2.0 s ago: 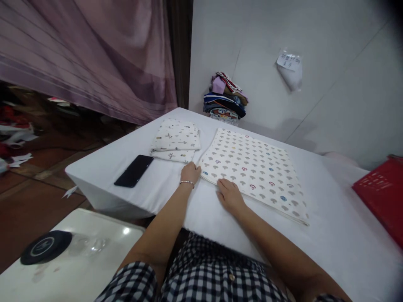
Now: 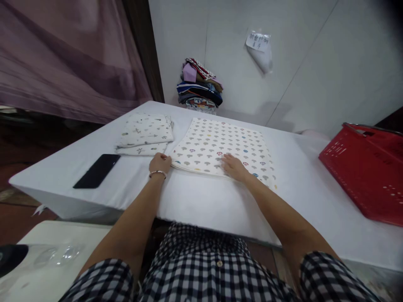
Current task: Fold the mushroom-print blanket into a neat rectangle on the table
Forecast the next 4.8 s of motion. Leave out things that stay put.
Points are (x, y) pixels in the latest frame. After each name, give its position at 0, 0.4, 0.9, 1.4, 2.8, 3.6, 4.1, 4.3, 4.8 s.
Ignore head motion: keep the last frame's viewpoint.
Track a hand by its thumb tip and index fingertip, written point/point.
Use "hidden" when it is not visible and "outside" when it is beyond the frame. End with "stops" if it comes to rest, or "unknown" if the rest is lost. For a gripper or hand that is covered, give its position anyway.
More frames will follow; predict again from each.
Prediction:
left hand: (169, 158)/(166, 158) (169, 158)/(166, 158) (169, 159)/(167, 159) (169, 159)/(167, 160) (168, 158)/(166, 158) (183, 172)/(185, 174) (188, 170)/(187, 171) (186, 171)/(184, 174) (184, 173)/(183, 175)
right hand: (222, 165)/(219, 160) (213, 162)/(214, 155) (197, 163)/(196, 156) (191, 161)/(190, 155) (191, 170)/(190, 172) (191, 168)/(189, 170) (192, 167)/(190, 170) (191, 167)/(191, 170) (190, 176)/(190, 175)

